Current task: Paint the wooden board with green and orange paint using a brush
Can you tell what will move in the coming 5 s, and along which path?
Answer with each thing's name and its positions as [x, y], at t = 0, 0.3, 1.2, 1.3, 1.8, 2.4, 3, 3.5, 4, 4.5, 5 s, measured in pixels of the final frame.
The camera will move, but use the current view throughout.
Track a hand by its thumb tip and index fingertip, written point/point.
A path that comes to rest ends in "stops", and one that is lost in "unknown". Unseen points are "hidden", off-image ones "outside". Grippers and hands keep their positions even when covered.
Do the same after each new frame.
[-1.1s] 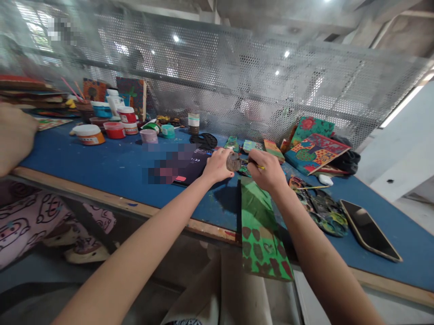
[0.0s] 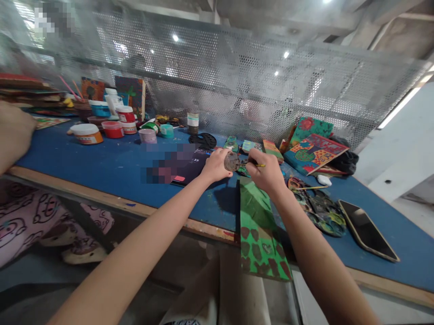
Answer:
clear cup of brown paint: [231, 162] [227, 158] [225, 155] [225, 155] [229, 159] [229, 157] [234, 166] [232, 162] [229, 158] stops
yellow-handled paintbrush: [250, 162] [244, 166] [250, 160] [248, 160] [251, 167] [253, 161] [246, 164] [250, 166] [242, 170] [249, 162] [244, 165]
left hand: [234, 162]/[232, 153] [233, 158]/[231, 151] [233, 153]/[232, 147] [233, 153]/[232, 147] [237, 160]/[238, 153] [235, 156]/[234, 148] [242, 166]/[242, 159] [238, 163]/[238, 156] [235, 159]/[233, 153] unknown
right hand: [250, 163]/[254, 166] [241, 165]/[237, 170] [250, 161]/[251, 166] [247, 162]/[249, 169] [244, 167]/[242, 171] [251, 161]/[251, 166] [247, 165]/[247, 166] [248, 166]/[251, 170] [239, 169]/[241, 176] [241, 161]/[241, 164] [240, 164]/[235, 168]

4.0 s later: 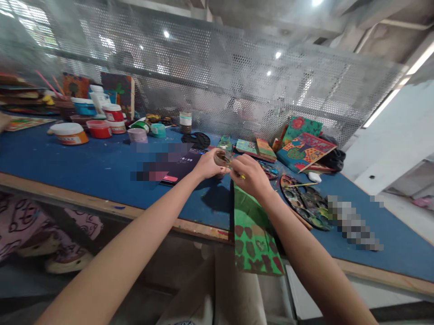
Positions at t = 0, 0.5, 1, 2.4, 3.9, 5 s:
yellow-handled paintbrush: [235, 170] [241, 162] [237, 165] [246, 158] stops
right hand: [231, 169]/[234, 176] [234, 161]/[234, 163] [232, 164]/[228, 167] [240, 156]/[238, 163] [239, 157]/[236, 163] [242, 156]/[240, 162]

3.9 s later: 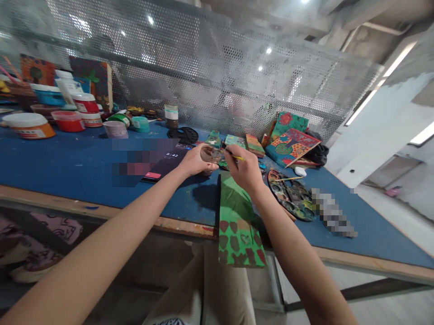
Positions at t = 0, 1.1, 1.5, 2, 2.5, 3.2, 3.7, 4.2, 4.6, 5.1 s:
yellow-handled paintbrush: [231, 154] [232, 155] [230, 152] [233, 151] [232, 151] [232, 151] [236, 150] [237, 150] [238, 150] [247, 147]
right hand: [223, 153]/[221, 159] [226, 151]/[225, 158] [227, 151]/[225, 158] [229, 148]/[227, 156] [228, 150]/[225, 156] [228, 150]/[225, 155] [231, 148]/[229, 152] [232, 148]/[230, 153] [233, 148]/[231, 153] [245, 142]/[242, 146]

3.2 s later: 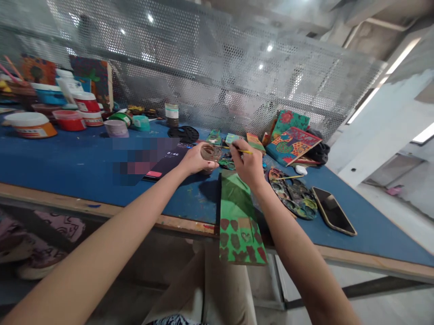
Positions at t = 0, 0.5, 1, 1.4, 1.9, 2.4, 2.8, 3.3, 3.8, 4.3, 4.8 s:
yellow-handled paintbrush: [234, 149] [238, 148] [239, 149] [240, 148] [249, 145] [250, 139] [250, 142] [247, 146] [250, 147] stops
left hand: [216, 154]/[214, 149] [216, 153]/[213, 148] [216, 154]/[213, 148] [217, 154]/[214, 148] [216, 153]/[213, 148] [210, 145]/[208, 143] [202, 134]/[207, 140] [198, 130]/[208, 139] stops
right hand: [230, 148]/[227, 153] [233, 146]/[231, 151] [235, 146]/[232, 151] [235, 146]/[233, 151] [247, 141]/[244, 144] [248, 140]/[246, 140] [245, 140]/[246, 142] [262, 134]/[249, 149] [260, 133]/[249, 151] stops

